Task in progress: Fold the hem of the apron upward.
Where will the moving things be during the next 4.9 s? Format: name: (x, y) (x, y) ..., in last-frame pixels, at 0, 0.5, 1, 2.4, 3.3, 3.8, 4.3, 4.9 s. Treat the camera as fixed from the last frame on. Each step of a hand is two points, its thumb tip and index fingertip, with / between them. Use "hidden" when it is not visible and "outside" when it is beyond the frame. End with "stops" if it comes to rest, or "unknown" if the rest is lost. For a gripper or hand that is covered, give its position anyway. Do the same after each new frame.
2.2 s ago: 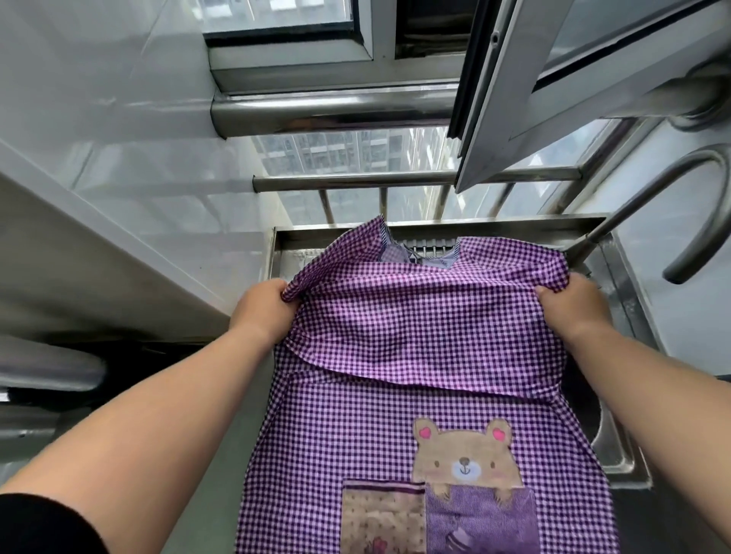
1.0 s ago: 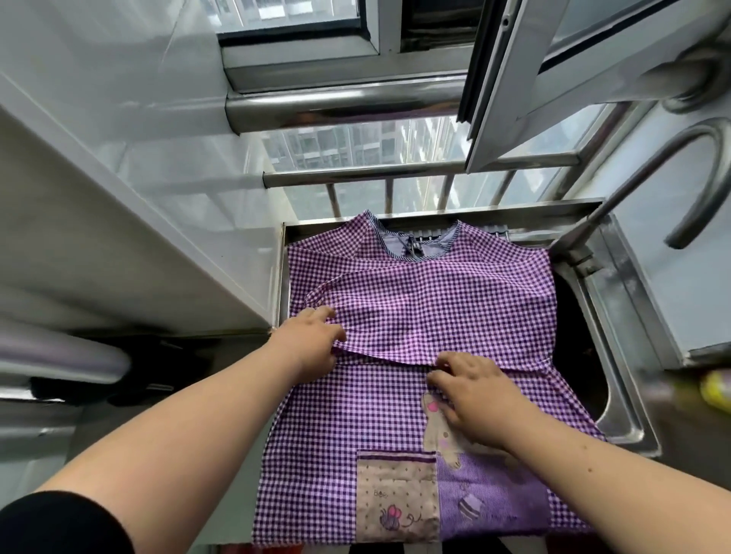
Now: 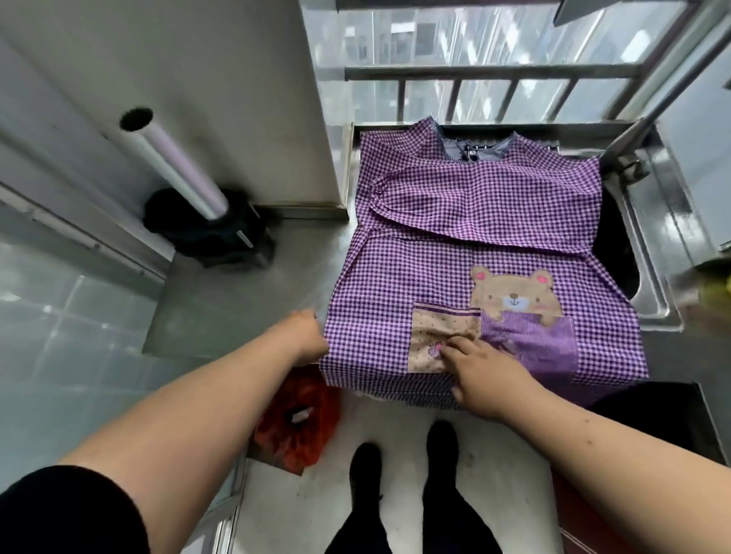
purple checkered apron: (480, 274) (472, 291) (468, 299) (494, 323) (508, 355) (492, 372) (491, 393) (496, 390)
left hand: (326, 345)/(308, 322) (334, 370)/(321, 373) (354, 333)/(342, 338) (352, 407)/(353, 400) (353, 344)/(373, 355) (348, 362)/(359, 386) (344, 360)/(376, 326) (356, 408)/(390, 406)
right hand: (455, 386)/(442, 345) (444, 391)/(437, 345) (441, 386)/(435, 348) (632, 377)/(610, 397) (690, 430)/(648, 423) (677, 441)/(660, 455) (709, 450)/(679, 406) (682, 495)/(662, 486)

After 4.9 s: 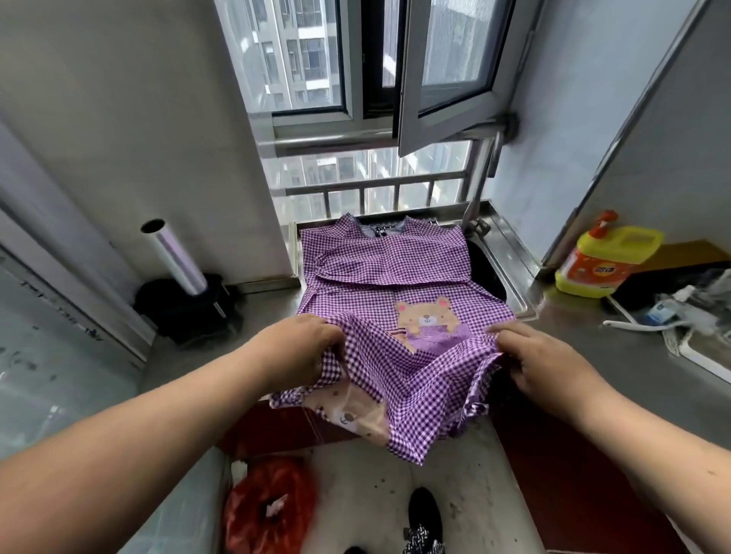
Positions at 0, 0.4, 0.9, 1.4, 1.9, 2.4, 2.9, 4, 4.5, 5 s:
purple checkered apron: (397, 326) (423, 291) (403, 322) (406, 304) (401, 267) (397, 269) (394, 268) (385, 267) (388, 269) (391, 274)
left hand: (320, 350)/(341, 349) (299, 324)/(292, 341) (312, 336)/(306, 351) (313, 266)/(328, 276) (303, 214)/(303, 226) (313, 213)/(313, 227) (315, 285)/(308, 278) (301, 322)/(302, 320) (301, 325)/(299, 326) (332, 293)/(331, 276)
right hand: (507, 363)/(494, 358) (539, 305)/(531, 297) (511, 333)/(500, 327) (514, 288)/(505, 282) (465, 205)/(460, 207) (448, 207)/(455, 210) (374, 271)/(383, 280) (372, 316)/(382, 313) (376, 330)/(387, 320) (373, 266)/(367, 267)

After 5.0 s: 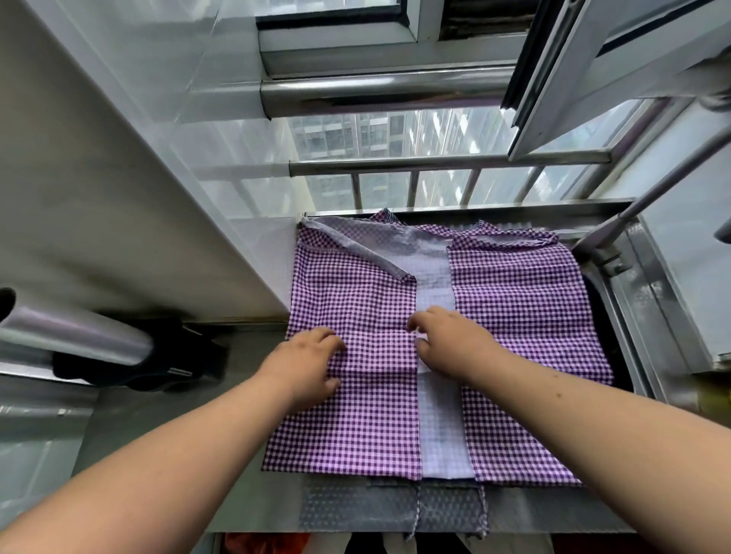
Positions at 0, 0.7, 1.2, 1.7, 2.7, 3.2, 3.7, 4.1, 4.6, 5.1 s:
purple checkered apron: (445, 354) (447, 351) (446, 351) (447, 346) (445, 397) (450, 504) (458, 418) (456, 381) (454, 373) (451, 368)
left hand: (345, 376)/(347, 335) (367, 381)/(379, 328) (382, 364)/(382, 320) (374, 425)/(364, 405) (314, 479)/(323, 488) (295, 527)/(305, 533) (331, 344)/(333, 350) (351, 292)/(350, 298) (358, 289)/(357, 293) (391, 307)/(385, 303)
right hand: (416, 336)/(406, 327) (419, 275)/(421, 240) (411, 300)/(410, 270) (484, 431)/(488, 404) (534, 486)/(544, 487) outside (540, 364)/(548, 373) (514, 316)/(516, 323) (508, 310)/(510, 315) (499, 308)/(486, 297)

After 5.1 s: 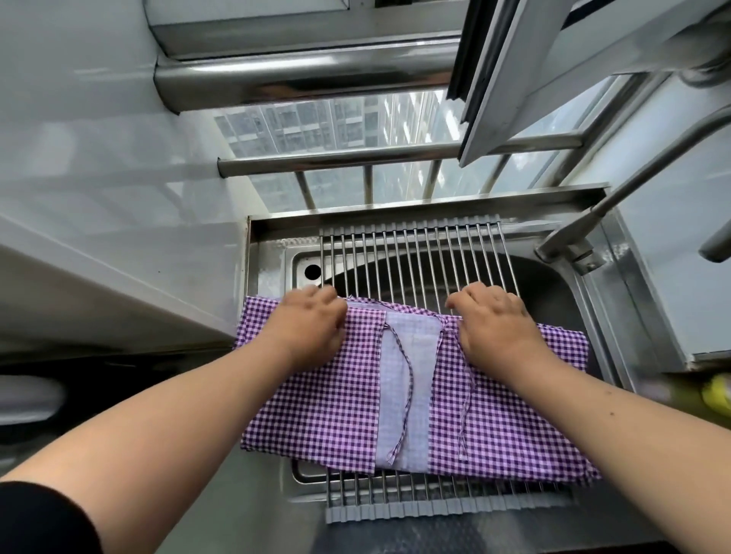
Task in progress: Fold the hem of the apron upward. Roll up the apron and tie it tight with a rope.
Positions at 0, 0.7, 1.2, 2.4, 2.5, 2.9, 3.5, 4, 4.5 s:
purple checkered apron: (413, 391) (411, 389) (413, 388) (412, 388) (411, 388) (410, 390) (404, 393) (411, 395) (420, 419)
left hand: (345, 326)/(340, 320) (371, 368)/(378, 315) (395, 339)/(405, 305) (373, 345)/(386, 326) (368, 350)/(383, 330) (334, 367)/(346, 331) (259, 390)/(235, 382) (273, 408)/(262, 405) (269, 462)/(273, 454)
right hand: (464, 319)/(450, 307) (404, 278)/(402, 292) (439, 337)/(458, 331) (403, 318)/(392, 311) (395, 315)/(384, 305) (393, 305)/(387, 264) (389, 354)/(377, 331) (423, 367)/(412, 333) (460, 397)/(451, 353)

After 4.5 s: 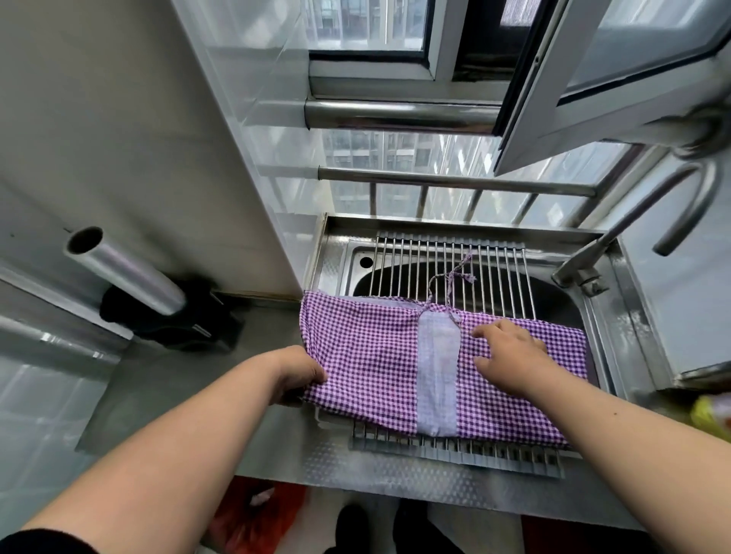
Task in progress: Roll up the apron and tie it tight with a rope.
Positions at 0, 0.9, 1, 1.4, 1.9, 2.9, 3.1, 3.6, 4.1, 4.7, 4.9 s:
purple checkered apron: (440, 368) (448, 364) (461, 371) (473, 379) (461, 376) (456, 377) (454, 375) (457, 377) (458, 374) (461, 354) (462, 356)
left hand: (319, 377)/(323, 373) (425, 331)/(430, 308) (461, 373)/(472, 350) (462, 393)/(453, 378) (440, 407)/(456, 341) (430, 423)/(447, 344) (429, 421)/(443, 344) (430, 420)/(446, 342) (387, 401)/(422, 380) (408, 363)/(401, 366) (409, 351)/(405, 360)
right hand: (474, 358)/(471, 327) (483, 397)/(482, 380) (499, 394)/(493, 386) (537, 380)/(531, 378) (465, 401)/(484, 355) (478, 406)/(507, 368) (449, 377)/(467, 336) (480, 367)/(500, 331) (484, 459)/(473, 421) (486, 408)/(497, 379) (498, 409)/(503, 372)

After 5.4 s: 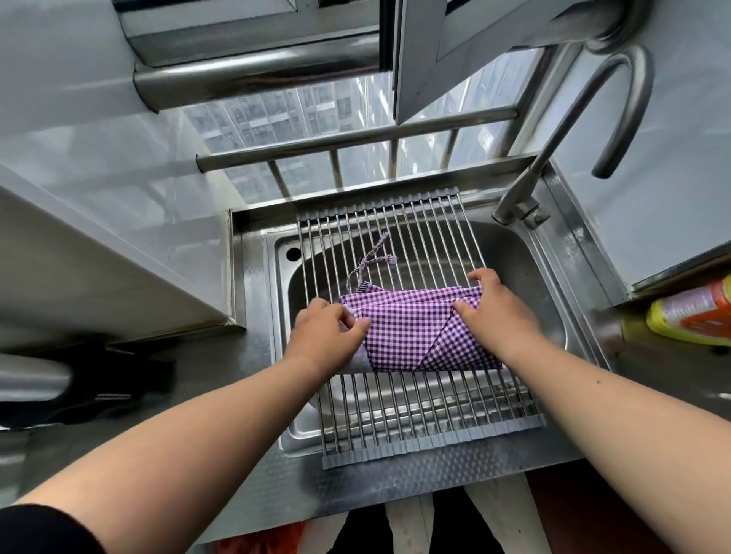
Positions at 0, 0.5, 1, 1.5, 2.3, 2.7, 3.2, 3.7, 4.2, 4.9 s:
purple checkered apron: (413, 328) (414, 326) (414, 311) (412, 305) (415, 312) (414, 313) (411, 334) (409, 346) (408, 355) (400, 353)
left hand: (373, 323)/(355, 329) (363, 335)/(359, 346) (373, 344)/(360, 332) (368, 325)/(360, 339) (349, 331)/(347, 337) (352, 326)/(345, 349) (386, 349)/(382, 301) (367, 326)/(368, 308) (352, 342)/(366, 307) (356, 342)/(346, 318)
right hand: (459, 300)/(471, 276) (424, 362)/(422, 331) (424, 335)/(425, 330) (429, 328)/(433, 328) (418, 345)/(425, 329) (439, 344)/(423, 337) (406, 365)/(415, 352) (392, 325)/(394, 303) (394, 320)/(389, 316) (353, 296)/(340, 281)

